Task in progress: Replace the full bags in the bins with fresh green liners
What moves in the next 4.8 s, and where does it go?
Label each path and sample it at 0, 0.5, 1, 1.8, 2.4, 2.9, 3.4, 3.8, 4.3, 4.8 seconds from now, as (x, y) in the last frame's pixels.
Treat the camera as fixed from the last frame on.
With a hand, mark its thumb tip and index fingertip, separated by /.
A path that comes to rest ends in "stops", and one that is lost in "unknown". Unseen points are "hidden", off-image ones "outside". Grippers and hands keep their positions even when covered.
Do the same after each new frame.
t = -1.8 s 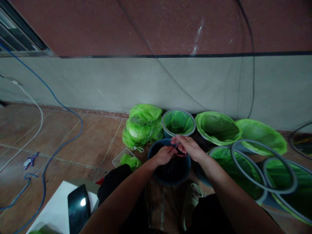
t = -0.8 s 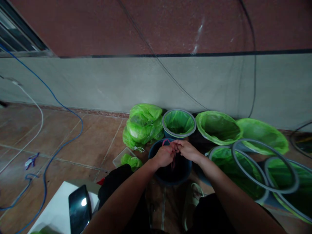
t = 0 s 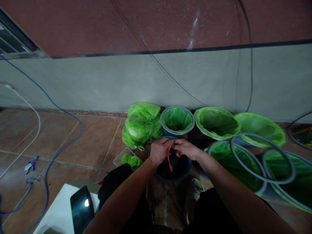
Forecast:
black trash bag with red drawstring: (172, 163) (172, 160) (171, 160) (171, 161) (171, 160) (170, 161) (171, 162) (171, 161) (169, 157) (169, 152)
left hand: (172, 146)/(172, 145) (166, 147)/(165, 151) (168, 140)/(169, 144) (170, 145)/(174, 147) (168, 144)/(169, 144) (167, 143)/(171, 142) (168, 141)/(170, 142) (168, 142)/(169, 144) (161, 157)/(160, 147) (168, 156)/(166, 144)
right hand: (170, 148)/(167, 147) (180, 144)/(179, 147) (173, 142)/(168, 142) (170, 142)/(168, 133) (170, 146)/(170, 147) (173, 143)/(169, 145) (169, 143)/(170, 147) (172, 142)/(171, 146) (177, 154)/(171, 140) (168, 142)/(163, 144)

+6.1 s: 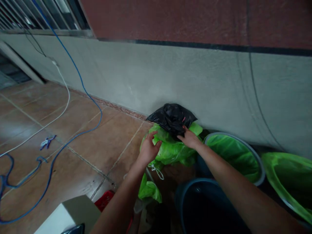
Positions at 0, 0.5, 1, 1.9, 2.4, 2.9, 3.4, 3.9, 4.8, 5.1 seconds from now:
green bin liner: (149, 189) (149, 189) (145, 187) outside hidden hidden hidden hidden hidden hidden
left hand: (160, 143)/(157, 133) (159, 132)/(156, 122) (145, 198)/(145, 184) (167, 194)/(169, 192) outside (269, 219)/(262, 207) (242, 217)/(259, 210) (253, 221)/(248, 196) (245, 207)/(252, 201) outside
right hand: (178, 137)/(181, 128) (173, 123)/(174, 114) (177, 127)/(177, 118) outside outside outside outside unknown

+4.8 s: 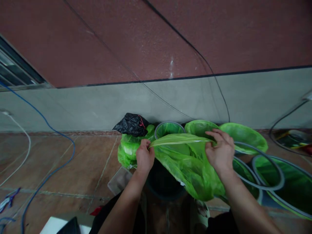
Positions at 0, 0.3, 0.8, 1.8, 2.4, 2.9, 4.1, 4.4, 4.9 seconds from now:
green bin liner: (188, 162) (194, 155) (204, 161) (194, 163) (192, 162) (189, 158) (178, 154) (179, 160) (182, 163)
left hand: (150, 148)/(151, 144) (161, 153)/(165, 148) (160, 153)/(163, 150) (176, 159)/(169, 159) (164, 151)/(169, 148) (161, 152)/(164, 148) (148, 145)/(150, 142) (164, 153)/(167, 151) (162, 155)/(166, 153)
right hand: (209, 141)/(206, 133) (174, 155)/(169, 146) (178, 151)/(174, 146) (181, 149)/(178, 142) (180, 152)/(173, 144) (188, 147)/(183, 143) (207, 148)/(209, 135) (177, 153)/(176, 138) (178, 152)/(172, 148)

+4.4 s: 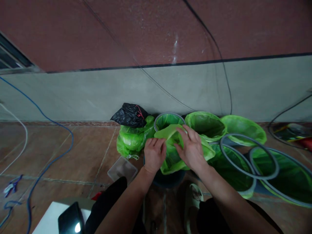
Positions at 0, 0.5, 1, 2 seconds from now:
green bin liner: (178, 150) (181, 154) (182, 157) (180, 158)
right hand: (177, 143)/(176, 128) (178, 142)/(172, 139) (184, 138)/(178, 135) (181, 145)/(172, 141)

